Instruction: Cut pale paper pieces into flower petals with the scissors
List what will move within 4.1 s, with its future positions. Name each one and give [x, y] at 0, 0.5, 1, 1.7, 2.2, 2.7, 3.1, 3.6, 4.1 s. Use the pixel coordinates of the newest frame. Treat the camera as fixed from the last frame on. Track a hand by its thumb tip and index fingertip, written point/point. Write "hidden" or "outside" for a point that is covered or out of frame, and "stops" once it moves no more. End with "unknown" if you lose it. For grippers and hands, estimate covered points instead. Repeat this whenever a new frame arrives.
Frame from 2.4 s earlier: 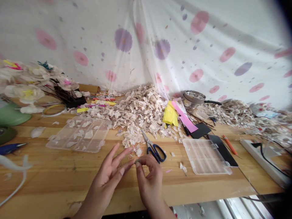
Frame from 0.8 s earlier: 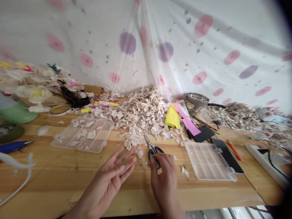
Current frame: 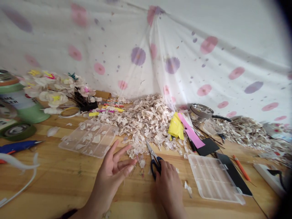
blue-handled scissors: [154, 159] [158, 161] [161, 174] [154, 182] [152, 177] [151, 176] [151, 175] [151, 178] [151, 178]
left hand: [131, 162]/[118, 140] [130, 161]/[113, 137] [127, 160]/[110, 134] [132, 158]/[118, 136] [132, 161]/[118, 136] [131, 163]/[117, 137] stops
right hand: [161, 171]/[158, 164] [168, 173]/[163, 166] [168, 184]/[165, 169] [156, 190]/[155, 170] [153, 182]/[155, 165] [152, 182]/[154, 164] [153, 181]/[153, 164] [153, 182]/[153, 166] [154, 182]/[153, 167]

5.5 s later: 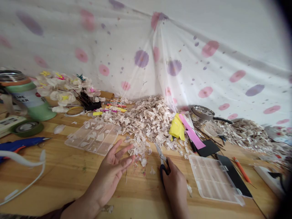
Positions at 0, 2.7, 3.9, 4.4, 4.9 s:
left hand: [131, 157]/[121, 138] [115, 171]/[116, 151] [127, 151]/[119, 137] stops

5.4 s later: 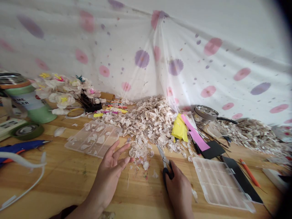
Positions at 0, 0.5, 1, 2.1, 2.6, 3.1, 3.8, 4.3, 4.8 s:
left hand: [128, 155]/[120, 140] [128, 155]/[120, 140] [129, 156]/[118, 139] [128, 161]/[128, 150] unknown

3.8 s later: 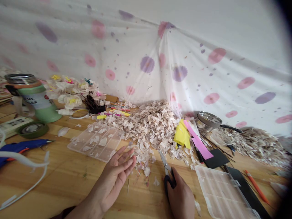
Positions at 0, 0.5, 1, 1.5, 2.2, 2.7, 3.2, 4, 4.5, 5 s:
left hand: [131, 161]/[126, 147] [131, 161]/[127, 147] [130, 161]/[127, 147] [122, 154]/[128, 150] [121, 151]/[130, 145] [121, 152]/[130, 146] [121, 153]/[130, 147] [126, 144]/[133, 140] [130, 144]/[139, 140] [129, 148]/[134, 138]
right hand: [169, 177]/[172, 168] [170, 178]/[171, 169] [169, 178]/[171, 168] [170, 178]/[171, 168] [170, 178]/[171, 169] [170, 178]/[172, 169] [170, 178]/[171, 169] [173, 179]/[172, 164] [169, 163]/[166, 166] [146, 151]/[142, 151]

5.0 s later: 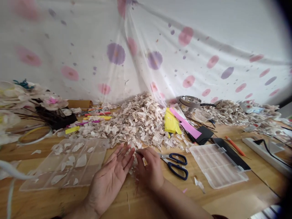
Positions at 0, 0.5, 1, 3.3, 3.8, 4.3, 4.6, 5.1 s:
left hand: [118, 157]/[121, 143] [119, 158]/[123, 143] [126, 165]/[123, 144] [0, 138]/[11, 126] outside/[17, 119] [61, 136]/[84, 121] [99, 155]/[121, 140] [110, 165]/[125, 143]
right hand: [139, 154]/[135, 155] [140, 155]/[136, 157] [141, 156]/[139, 161] unknown

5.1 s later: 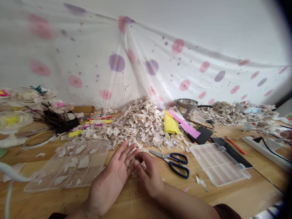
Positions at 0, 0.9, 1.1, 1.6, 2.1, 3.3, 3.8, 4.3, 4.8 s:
blue-handled scissors: [169, 160] [169, 160] [169, 160] [168, 159] [170, 160] [152, 157] [151, 155] stops
left hand: [113, 159]/[126, 141] [112, 155]/[127, 142] [112, 154]/[127, 141] [108, 147]/[124, 142] [109, 174]/[121, 144] [95, 142]/[119, 141] [94, 142]/[119, 142] [95, 143]/[120, 142] [97, 143]/[120, 142]
right hand: [135, 160]/[133, 162] [140, 154]/[139, 165] [141, 153]/[140, 166] [169, 156]/[169, 160] [184, 166]/[176, 163] [156, 158]/[147, 148] [154, 156]/[147, 147] [155, 154]/[148, 146] [155, 153]/[149, 147]

